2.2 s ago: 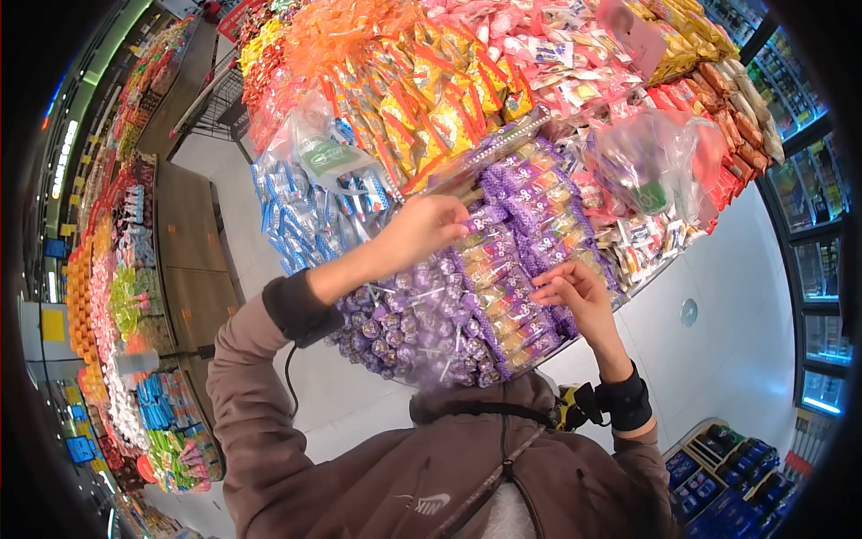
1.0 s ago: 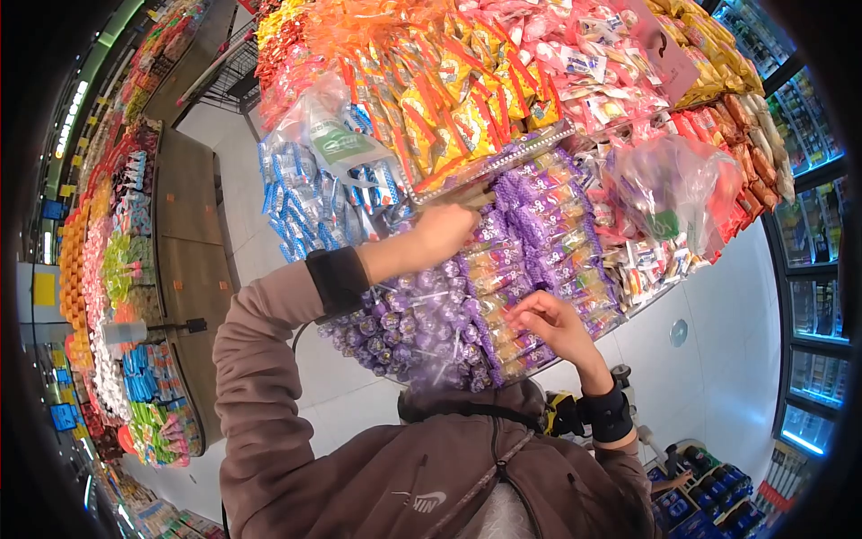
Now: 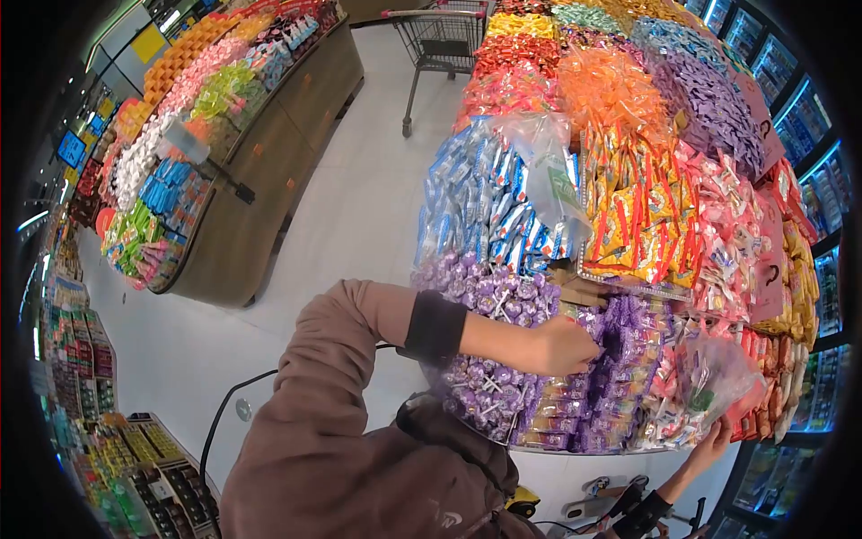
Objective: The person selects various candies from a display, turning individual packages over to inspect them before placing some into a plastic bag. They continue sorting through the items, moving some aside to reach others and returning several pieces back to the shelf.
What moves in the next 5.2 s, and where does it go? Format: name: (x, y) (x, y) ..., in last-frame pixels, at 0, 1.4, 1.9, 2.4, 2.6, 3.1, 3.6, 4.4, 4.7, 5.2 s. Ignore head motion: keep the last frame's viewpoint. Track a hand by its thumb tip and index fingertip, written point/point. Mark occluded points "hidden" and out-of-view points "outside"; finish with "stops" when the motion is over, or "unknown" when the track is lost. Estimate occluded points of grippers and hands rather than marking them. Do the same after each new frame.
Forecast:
purple-wrapped green lollipop packet: hidden hidden hidden (745, 417) (750, 437) (640, 429) (633, 416) (637, 407) (641, 412) (648, 411)
left hand: (580, 370)/(576, 360) (570, 419)/(569, 411) (588, 418)/(586, 412) (615, 412)/(615, 405) (631, 426)/(631, 416) (621, 431)/(623, 406) (622, 417)/(620, 404) (620, 396)/(616, 396) (622, 403)/(621, 400) (626, 403)/(625, 400)
right hand: (718, 424)/(721, 415) (710, 397)/(713, 387) (714, 400)/(718, 390) (750, 429)/(753, 424) (752, 466)/(756, 464) (661, 433)/(666, 422) (639, 424)/(638, 410) (653, 413)/(652, 406) (658, 414)/(658, 410) (668, 412)/(665, 409)

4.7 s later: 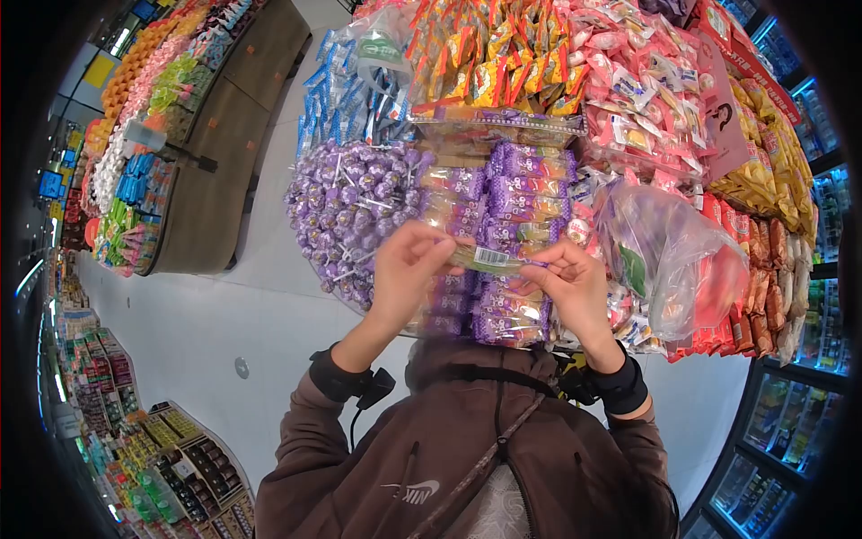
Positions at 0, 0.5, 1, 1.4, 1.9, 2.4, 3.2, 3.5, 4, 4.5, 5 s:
purple-wrapped green lollipop packet: (490, 259) (499, 256) (480, 242) (478, 255) (482, 253) (498, 264) (514, 287) (508, 295) (511, 305) (517, 317) (499, 312)
left hand: (446, 240)/(446, 237) (447, 239)/(447, 236) (435, 214)/(457, 208) (462, 222)/(467, 225) (468, 227)/(473, 230) (460, 253)/(466, 240) (485, 276)/(486, 268) (477, 289)/(480, 286) (491, 324)/(497, 295) (485, 326)/(506, 304) (433, 227)/(435, 214)
right hand: (529, 266)/(529, 260) (543, 262)/(539, 258) (520, 309)/(513, 294) (508, 290)/(514, 256) (496, 296)/(498, 288) (527, 284)/(522, 277) (544, 293)/(543, 298) (543, 300)/(542, 305) (535, 306)/(534, 307) (533, 316)/(529, 316) (539, 316)/(528, 304)

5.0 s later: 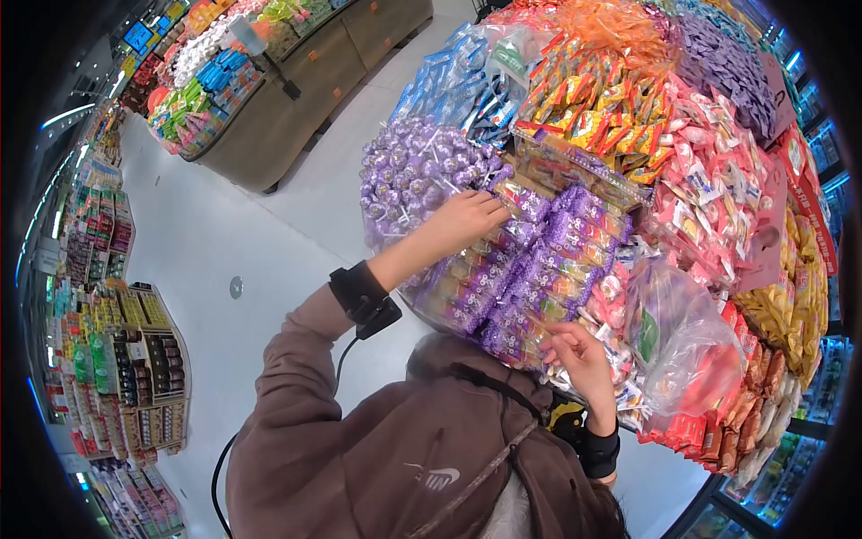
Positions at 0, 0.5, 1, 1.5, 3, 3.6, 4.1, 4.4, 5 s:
purple-wrapped green lollipop packet: hidden hidden hidden hidden (577, 280) (519, 282) (523, 258) stops
left hand: (496, 227)/(503, 216) (511, 253)/(522, 225) (510, 259)/(522, 225) (475, 255)/(473, 245) (483, 265)/(491, 235) (491, 286)/(500, 265) (501, 247)/(509, 229) (524, 226)/(527, 225) (534, 227)/(524, 238)
right hand: (553, 342)/(548, 328) (554, 339)/(546, 327) (590, 349)/(583, 336) (686, 346)/(685, 337) (626, 295)/(643, 289) (561, 288)/(577, 275) (539, 296)/(558, 271) (520, 296)/(529, 281) (509, 295)/(519, 297)

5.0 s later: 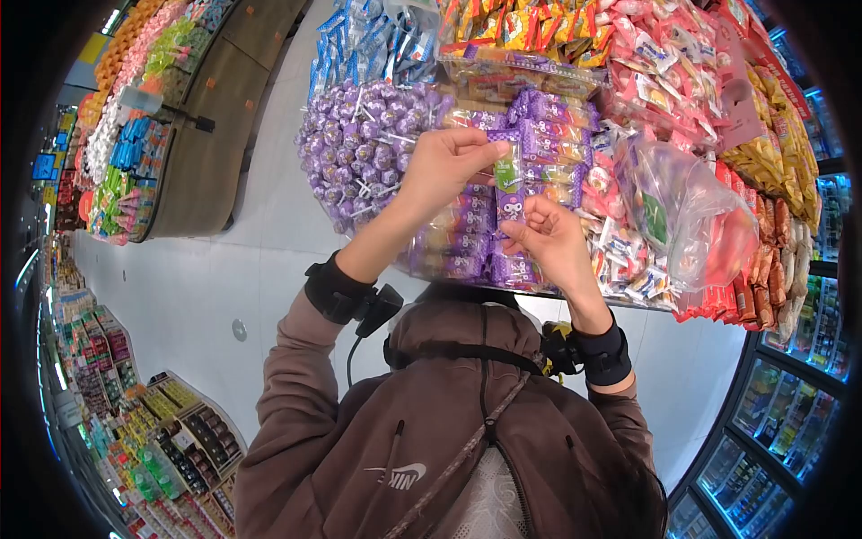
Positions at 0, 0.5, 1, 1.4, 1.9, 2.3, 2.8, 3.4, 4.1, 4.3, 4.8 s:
purple-wrapped green lollipop packet: (508, 179) (498, 191) (488, 206) (482, 216) (471, 224) (501, 318) (531, 239) (558, 125) (561, 138) stops
left hand: (504, 146)/(498, 161) (484, 164)/(487, 171) (463, 177)/(469, 187) (454, 185)/(461, 193) (443, 182)/(453, 193) (517, 255)/(519, 269) (506, 230)/(509, 224) (526, 116)/(520, 105) (534, 126)/(524, 114) stops
right hand: (505, 225)/(516, 224) (517, 227)/(509, 226) (515, 237)/(502, 232) (507, 244)/(498, 239) (517, 264)/(513, 244) (520, 297)/(510, 282) (551, 253)/(549, 228) (599, 137)/(602, 122) (604, 139)/(603, 128) stops

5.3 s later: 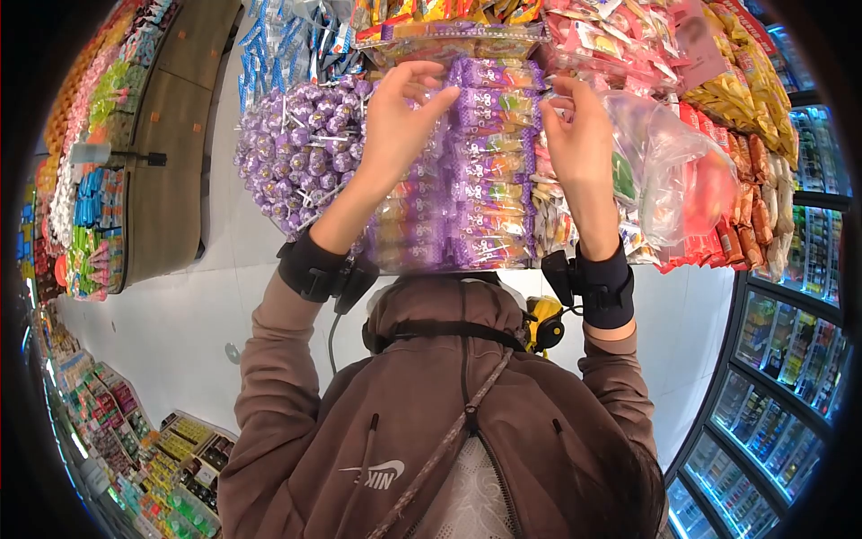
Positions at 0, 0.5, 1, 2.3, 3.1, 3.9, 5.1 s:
purple-wrapped orange lollipop packet: hidden hidden hidden (492, 175) (400, 187) (366, 196) (365, 208)
left hand: (453, 93)/(438, 71) (428, 144)/(422, 118) (420, 169)/(411, 143) (454, 217)/(450, 179) (355, 179)/(357, 172) (354, 154)/(360, 144) (368, 163)/(372, 155)
right hand: (546, 104)/(557, 83) (694, 192)/(695, 178) (669, 152)/(672, 140) (541, 161)/(564, 128) (448, 193)/(455, 184) (382, 233)/(391, 230) (377, 255)/(385, 251)

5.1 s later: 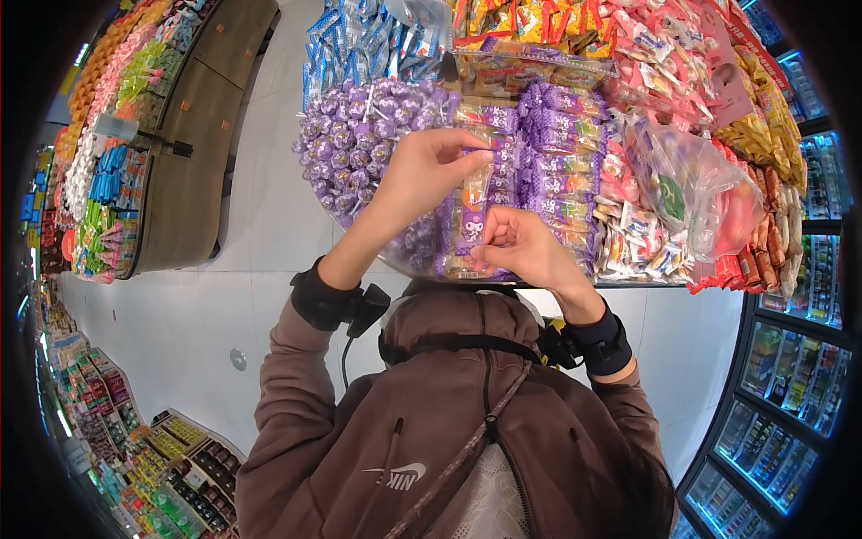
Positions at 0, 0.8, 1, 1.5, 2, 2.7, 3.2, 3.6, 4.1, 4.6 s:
purple-wrapped orange lollipop packet: (473, 202) (478, 196) (468, 197) (468, 198) (469, 204) (479, 209) (491, 197) (483, 195) (477, 195) (487, 231)
left hand: (485, 159)/(485, 152) (477, 162)/(480, 125) (473, 163)/(466, 129) (453, 148)/(454, 137) (455, 155)/(456, 145) (460, 159)/(458, 148) (459, 153)/(471, 144) (466, 165)/(467, 151) (463, 166)/(465, 158) (466, 228)/(473, 202)
right hand: (477, 251)/(486, 247) (487, 231)/(473, 222) (490, 232)/(482, 226) (482, 245)/(483, 235) (479, 252)/(480, 242) (492, 226)/(474, 211) (482, 242)/(489, 215) (483, 237)/(490, 208) (483, 237)/(487, 208) (512, 245)/(505, 232)

